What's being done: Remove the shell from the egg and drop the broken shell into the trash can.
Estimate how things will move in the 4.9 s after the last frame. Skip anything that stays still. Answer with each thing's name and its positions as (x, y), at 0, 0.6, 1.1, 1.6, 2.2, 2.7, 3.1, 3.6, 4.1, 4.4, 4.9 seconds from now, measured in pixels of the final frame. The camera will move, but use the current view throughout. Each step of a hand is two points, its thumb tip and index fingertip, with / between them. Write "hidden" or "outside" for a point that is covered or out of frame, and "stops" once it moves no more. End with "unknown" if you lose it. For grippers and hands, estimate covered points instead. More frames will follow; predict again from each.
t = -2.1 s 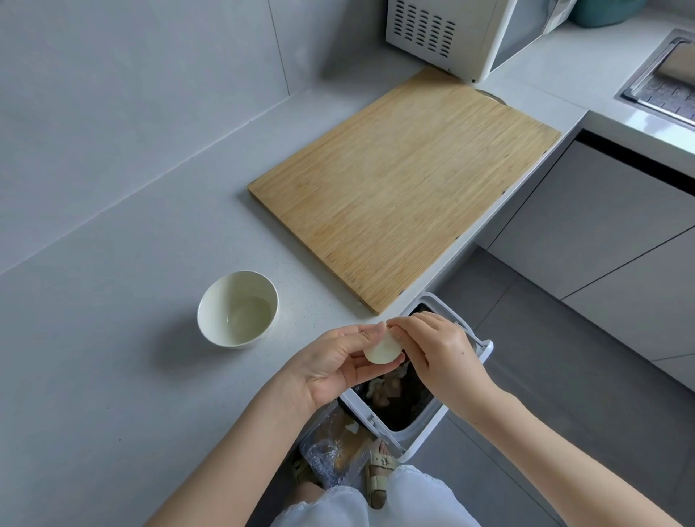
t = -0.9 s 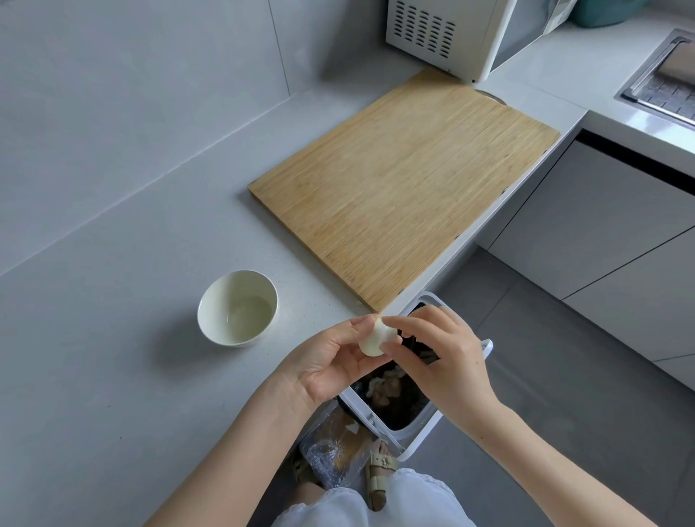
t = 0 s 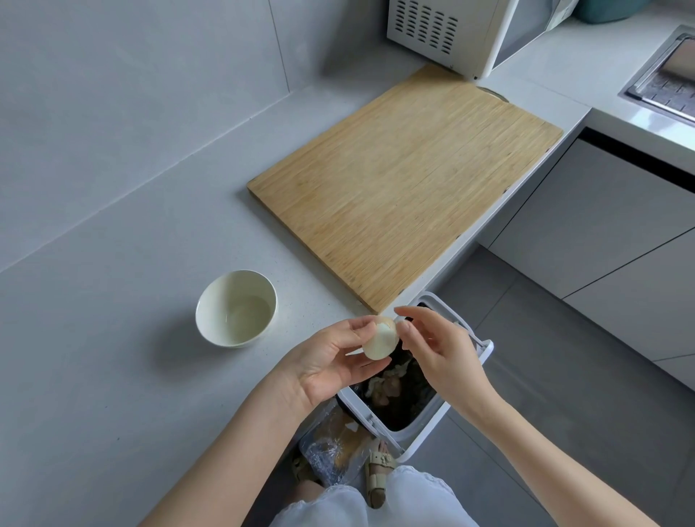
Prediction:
left hand: (378, 325)/(389, 322) (386, 325)/(389, 322) (383, 317)/(390, 320) (386, 314)/(402, 327) (384, 315)/(401, 328) (385, 309)/(406, 322) (381, 310)/(400, 320) (384, 314)/(394, 319) (380, 321)/(399, 325) stops
right hand: (397, 323)/(389, 312) (391, 322)/(380, 312) (393, 328)/(384, 302) (401, 322)/(398, 310) (421, 326)/(402, 320) (393, 331)/(387, 298) (400, 325)/(386, 300) (406, 318)/(392, 300) (398, 329)/(391, 316) (398, 331)/(393, 321) (396, 331)/(386, 313)

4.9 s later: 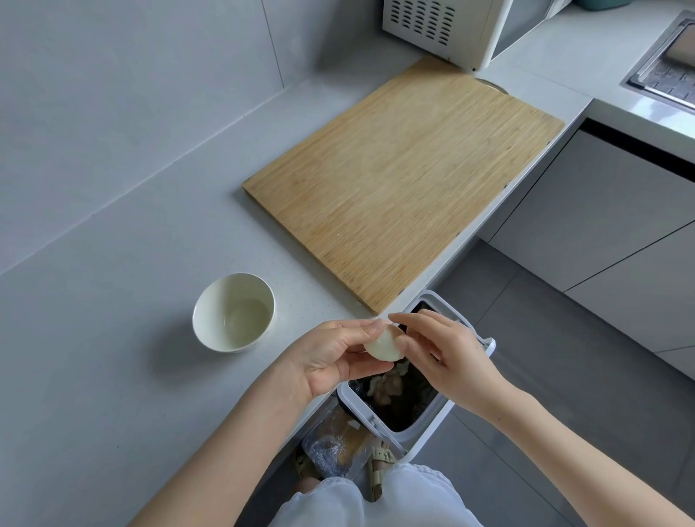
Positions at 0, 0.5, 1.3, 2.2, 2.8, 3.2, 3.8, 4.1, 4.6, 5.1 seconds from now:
boiled egg: (384, 342) (389, 347) (392, 343) (386, 352) (393, 356) (390, 350) (389, 343) (386, 344) (389, 340) (385, 334)
left hand: (386, 324)/(399, 329) (392, 325)/(405, 336) (389, 332)/(403, 329) (387, 336)/(403, 335) (392, 340)/(397, 336) (386, 345)/(394, 330) (387, 339)/(387, 323) (392, 323)/(398, 331) (391, 328)/(390, 327) (384, 324)/(394, 324)
right hand: (396, 335)/(386, 316) (400, 333)/(396, 323) (412, 318)/(403, 322) (395, 332)/(387, 328) (401, 327)/(402, 343) (406, 335)/(413, 343) (399, 327)/(382, 327) (394, 336)/(383, 324) (403, 319)/(392, 325) (428, 303)/(407, 323)

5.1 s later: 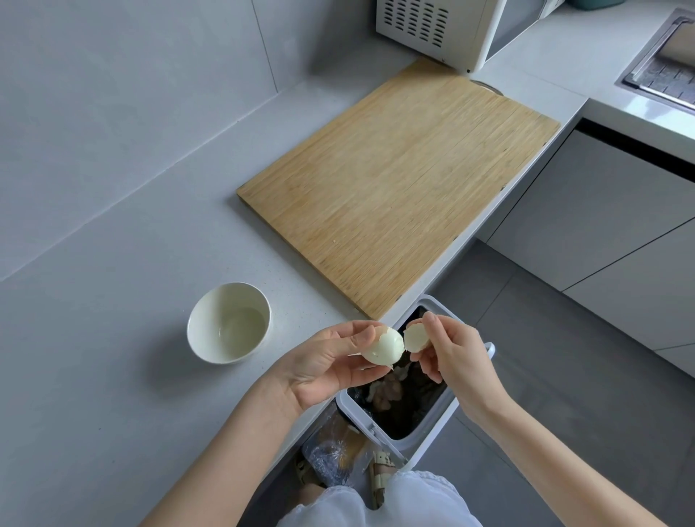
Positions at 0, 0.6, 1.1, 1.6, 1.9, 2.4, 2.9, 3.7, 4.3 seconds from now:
boiled egg: (382, 346) (385, 354) (382, 355) (381, 365) (381, 366) (385, 378) (388, 380) (395, 369) (393, 358)
large eggshell piece: (416, 337) (397, 369) (382, 395) stops
left hand: (380, 337)/(392, 334) (387, 336)/(399, 337) (377, 346)/(389, 339) (377, 362)/(388, 343) (379, 372)/(387, 346) (387, 375)/(391, 356) (388, 384)/(392, 350) (399, 385)/(400, 337) (387, 341)/(407, 349)
right hand: (426, 312)/(404, 332) (381, 351)/(387, 340) (417, 312)/(406, 339) (407, 328)/(408, 343) (419, 354)/(399, 348) (389, 362)/(388, 363) (415, 335)/(417, 364) (403, 355)/(387, 351) (388, 375)/(400, 324)

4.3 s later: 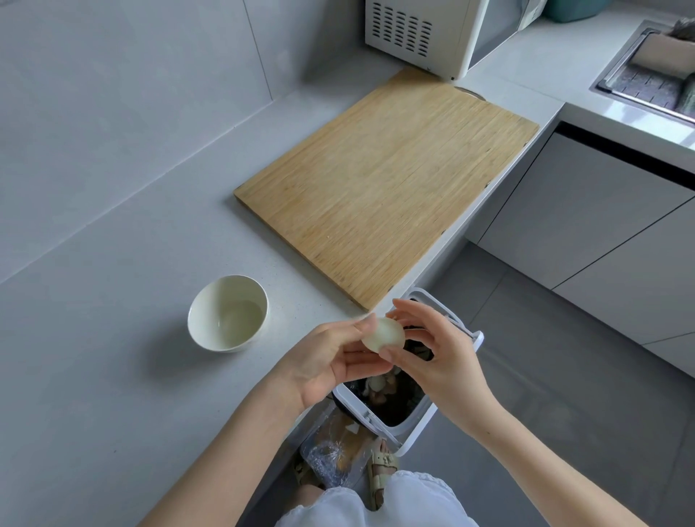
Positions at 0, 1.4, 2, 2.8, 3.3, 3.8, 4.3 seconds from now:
boiled egg: (383, 335) (385, 345) (374, 328) (383, 327) (378, 329) (385, 323) (406, 334)
left hand: (377, 317)/(397, 328) (387, 353)/(392, 323) (370, 319)/(376, 322) (375, 312)/(389, 318) (371, 304)/(386, 333) (415, 333)/(393, 308) (398, 313)/(413, 307)
right hand: (379, 350)/(389, 302) (390, 324)/(386, 324) (413, 342)/(402, 332) (381, 341)/(372, 317) (390, 328)/(380, 301) (390, 313)/(367, 330) (411, 316)/(386, 332)

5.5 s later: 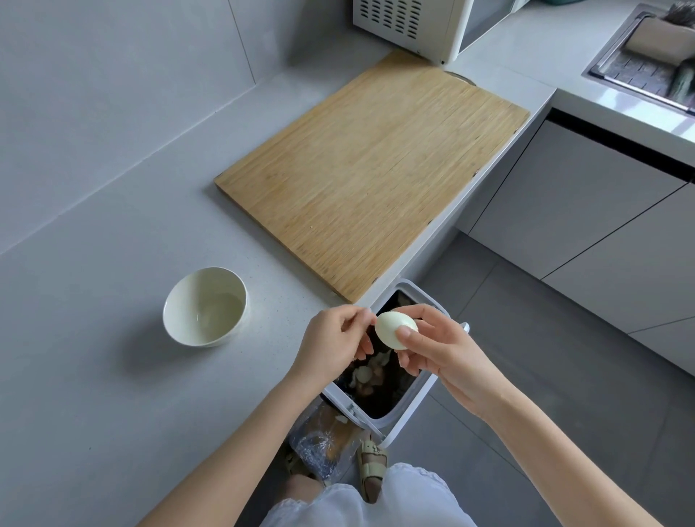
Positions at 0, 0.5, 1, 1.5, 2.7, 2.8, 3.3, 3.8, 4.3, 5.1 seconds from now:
boiled egg: (395, 329) (368, 329) (372, 318) (374, 316) (365, 314) (364, 314) (358, 306) (358, 308) (359, 314) (357, 322)
left hand: (371, 308)/(378, 319) (364, 295)/(379, 325) (354, 290)/(374, 309) (368, 289)/(389, 313) (360, 288)/(380, 308) (358, 287)/(379, 308) (348, 288)/(370, 298) (350, 293)/(366, 295) (352, 294)/(373, 302) (351, 301)/(370, 307)
right hand: (391, 330)/(386, 320) (380, 348)/(374, 315) (375, 309)/(360, 301) (376, 320)/(369, 294) (377, 307)/(371, 301) (385, 307)/(372, 299) (369, 310)/(376, 309) (370, 307)/(374, 314) (358, 314)/(363, 296) (370, 315)/(354, 303)

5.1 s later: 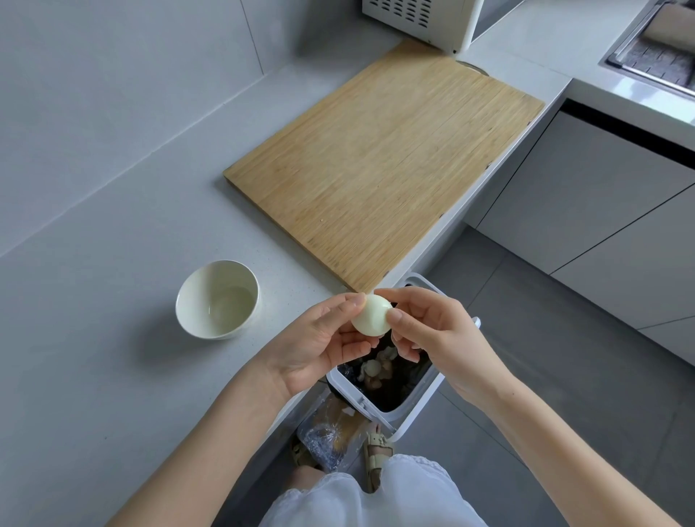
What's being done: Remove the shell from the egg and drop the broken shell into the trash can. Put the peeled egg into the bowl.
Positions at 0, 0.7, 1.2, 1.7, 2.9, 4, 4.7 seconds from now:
boiled egg: (372, 315) (372, 308) (369, 313) (365, 315) (367, 317) (298, 285) (245, 294)
left hand: (366, 294)/(385, 301) (362, 294)/(384, 300) (365, 325)/(374, 289) (367, 331)/(374, 298) (379, 338)/(374, 295) (299, 287)/(300, 277) (241, 294)/(249, 282)
right hand: (385, 309)/(369, 297) (392, 305)/(391, 311) (392, 342)/(392, 318) (365, 308)/(360, 297) (366, 295)/(361, 310) (373, 296)/(375, 290) (352, 316)/(352, 322)

